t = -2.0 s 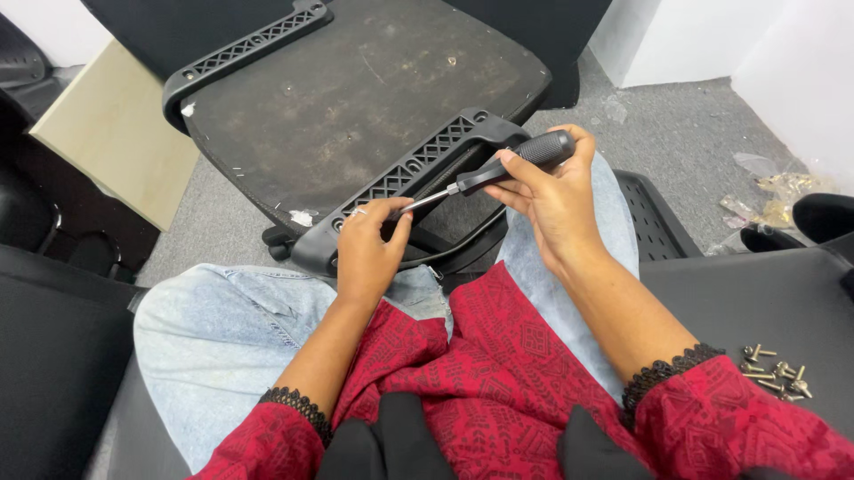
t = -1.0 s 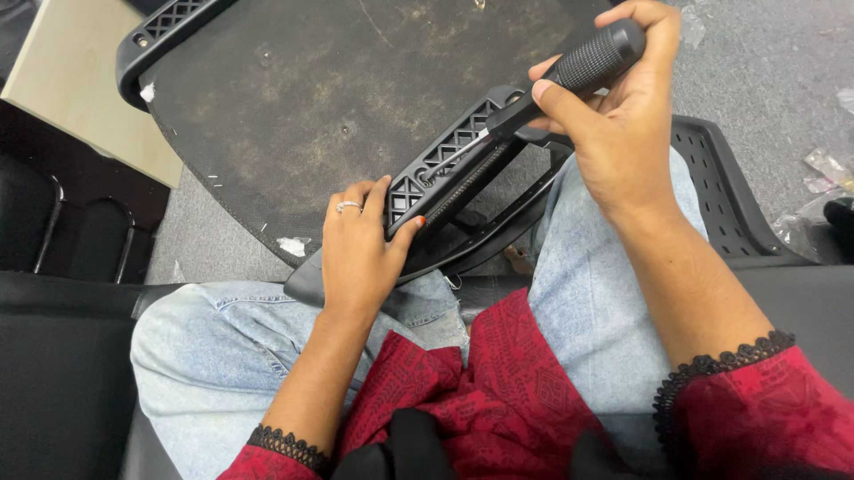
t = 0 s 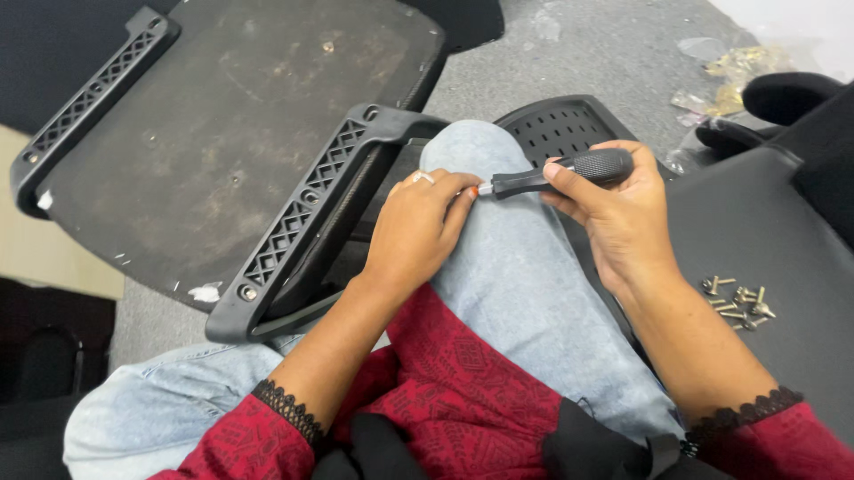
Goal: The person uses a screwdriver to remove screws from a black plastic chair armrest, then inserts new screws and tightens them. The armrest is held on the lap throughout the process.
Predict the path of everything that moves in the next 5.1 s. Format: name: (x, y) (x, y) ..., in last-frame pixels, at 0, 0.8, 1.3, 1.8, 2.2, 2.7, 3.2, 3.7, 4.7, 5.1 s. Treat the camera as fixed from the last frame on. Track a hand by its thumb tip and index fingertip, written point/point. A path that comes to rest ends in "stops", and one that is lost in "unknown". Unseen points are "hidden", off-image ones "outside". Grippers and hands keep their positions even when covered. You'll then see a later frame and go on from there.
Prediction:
black-handled flathead screwdriver: (531, 180) (658, 272) (678, 250) (664, 254) (644, 225) (636, 220) (639, 221) (642, 224) (683, 210) (678, 164)
metal screw: hidden hidden hidden hidden hidden hidden hidden hidden (693, 229) (646, 227)
left hand: (471, 192)/(476, 187) (645, 277)/(628, 262) (650, 286)/(641, 272) (646, 289)/(628, 272) (633, 262)/(612, 250) (630, 259)/(608, 244) (631, 260)/(610, 246) (634, 262)/(613, 248) (655, 236)/(655, 213) (633, 201)/(635, 172)
right hand: (558, 171)/(598, 150) (760, 284)/(760, 271) (739, 290)/(746, 265) (699, 329)/(698, 306) (719, 297)/(713, 275) (709, 307)/(717, 281) (702, 294)/(714, 294) (700, 272)/(692, 260) (700, 199)/(686, 202) (638, 154)/(605, 151)

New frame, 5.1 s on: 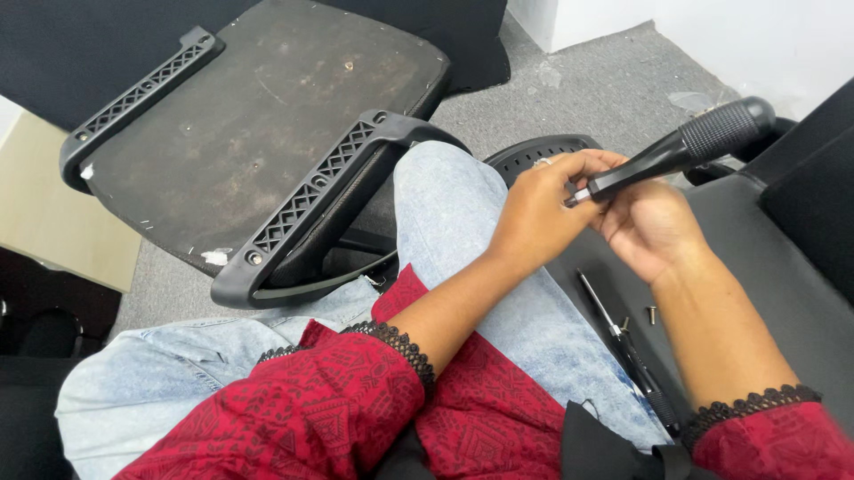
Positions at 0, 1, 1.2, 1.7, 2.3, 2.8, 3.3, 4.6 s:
black-handled flathead screwdriver: (638, 168) (415, 201) (398, 200) (366, 189) (380, 189) (386, 188) (367, 142) (214, 131)
black chair seat with armrests: (260, 133) (260, 133) (260, 133) (260, 133) (259, 153) (256, 146) (267, 145) (275, 139)
metal screw: (622, 234) (502, 213) (486, 205) (464, 191) hidden hidden (453, 156) hidden
left hand: (600, 200)/(602, 175) (460, 226)/(451, 196) (446, 231)/(440, 203) (303, 221)/(341, 218) (303, 219)/(330, 218) (294, 219)/(322, 220) (300, 230)/(330, 225) (294, 235)/(326, 243)
right hand: (608, 162)/(582, 160) (474, 195)/(467, 189) (455, 168)/(454, 185) (442, 145)/(439, 165) (445, 151)/(444, 169) (439, 152)/(440, 171) (445, 100)/(426, 128) (404, 73)/(436, 49)

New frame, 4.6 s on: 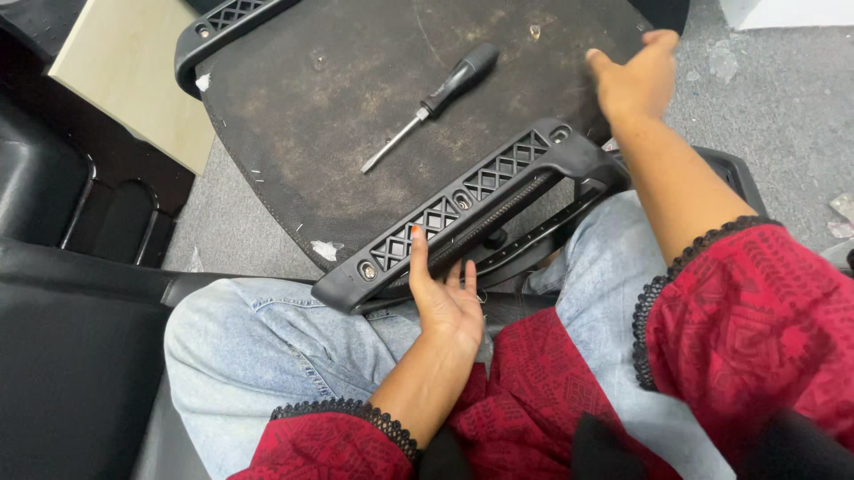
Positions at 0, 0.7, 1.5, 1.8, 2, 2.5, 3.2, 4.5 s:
metal screw: hidden (631, 156) hidden hidden hidden hidden (533, 173) (536, 172)
metal screw: hidden hidden hidden hidden hidden hidden (556, 155) (472, 179)
left hand: (415, 238)/(432, 238) (373, 238)/(386, 236) (348, 227)/(340, 260) (357, 224)/(350, 251) (353, 225)/(347, 253) (351, 228)/(338, 272) (423, 220)/(461, 244) (474, 186)/(470, 170)
right hand: (594, 50)/(654, 30) (625, 90)/(612, 127) (547, 175)/(561, 213) (547, 176)/(554, 212) (541, 173)/(555, 215) (525, 184)/(535, 206) (543, 163)/(537, 152) (520, 184)/(530, 154)

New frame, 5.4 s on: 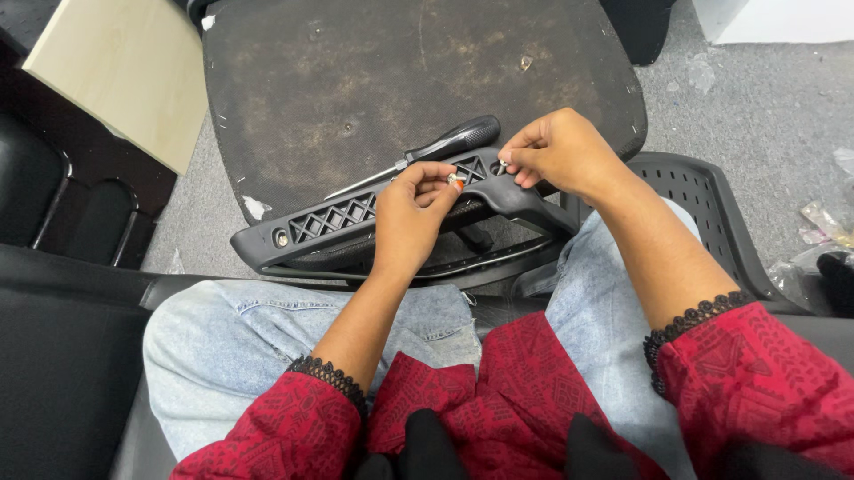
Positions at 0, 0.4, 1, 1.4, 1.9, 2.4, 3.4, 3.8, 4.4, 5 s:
metal screw: (455, 179) (454, 179) (455, 178) (398, 178) (385, 197) (378, 200) (390, 200) stops
left hand: (457, 184)/(455, 172) (457, 185)/(455, 173) (458, 184)/(456, 172) (400, 184)/(396, 167) (381, 203)/(380, 181) (379, 208)/(367, 173) (395, 229)/(369, 183) (394, 229)/(369, 183) (392, 227)/(363, 180) (397, 241)/(406, 270)
right hand: (505, 154)/(503, 158) (502, 163)/(499, 165) (497, 168)/(505, 163) (501, 157)/(509, 160) (413, 194)/(414, 175) (388, 205)/(369, 183) (395, 204)/(397, 194) (393, 217)/(393, 206) (416, 172)/(407, 151) (438, 159)/(446, 136)

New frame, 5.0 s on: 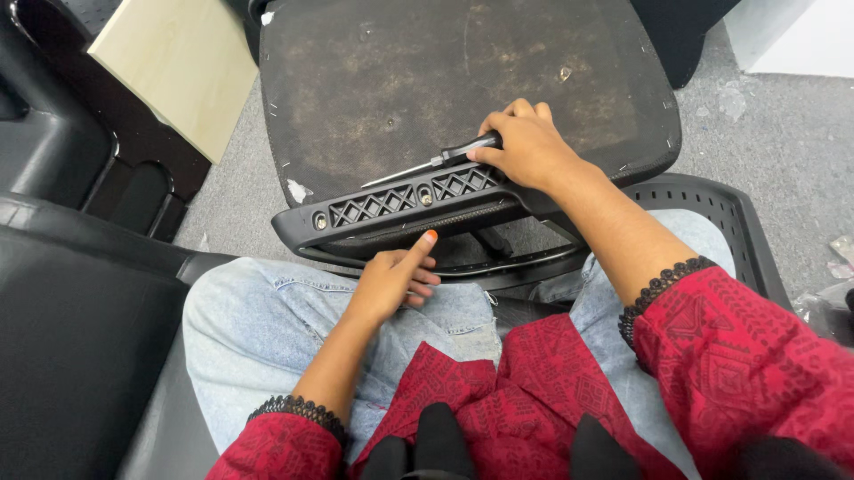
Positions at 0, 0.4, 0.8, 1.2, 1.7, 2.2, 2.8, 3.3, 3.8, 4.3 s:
black-handled flathead screwdriver: (456, 153) (491, 110) (552, 142) (567, 174) (539, 180) (527, 182) (448, 161) (449, 172) stops
left hand: (431, 233)/(433, 264) (378, 209)/(392, 213) (377, 193)/(391, 195) (376, 195)/(389, 197) (371, 199)/(386, 200) (374, 198)/(389, 201) (419, 185)/(384, 220) (421, 182)/(391, 218) (423, 184)/(391, 219) (423, 179)/(403, 216)
right hand: (473, 159)/(483, 138) (500, 115)/(513, 112) (559, 167)/(560, 129) (572, 196)/(584, 145) (550, 191)/(564, 141) (543, 185)/(562, 135) (458, 153)/(475, 73) (457, 166)/(466, 94) (458, 167)/(468, 97) (451, 167)/(459, 94)

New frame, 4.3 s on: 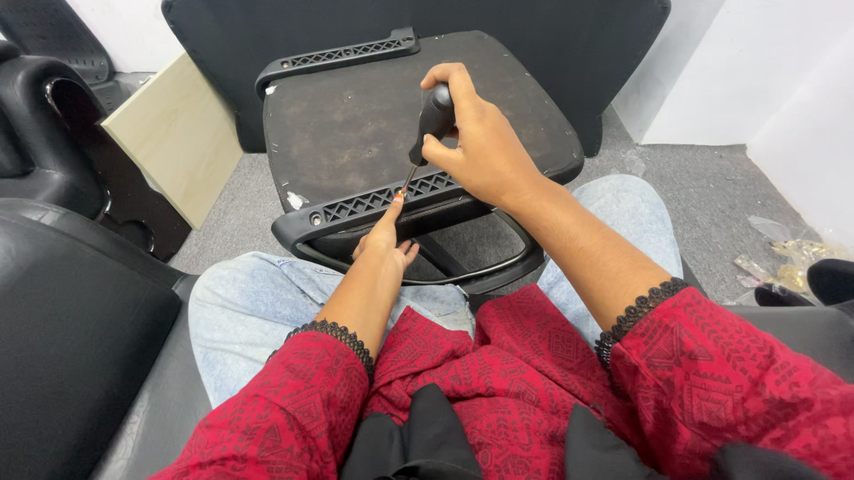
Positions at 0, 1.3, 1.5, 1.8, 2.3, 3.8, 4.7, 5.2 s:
black-handled flathead screwdriver: (426, 137) (450, 105) (454, 130) (410, 145) (393, 159) (395, 173) stops
left hand: (400, 197)/(383, 238) (391, 203)/(424, 239) (405, 175)/(432, 192) (399, 136)/(421, 156) (382, 178)/(387, 179) (378, 197)/(376, 192) stops
right hand: (427, 138)/(430, 85) (449, 100)/(493, 47) (475, 112)/(504, 107) (433, 133)/(447, 125) (433, 164)/(439, 148) (408, 202)/(405, 195) (400, 202)/(415, 193) (405, 202)/(403, 195)

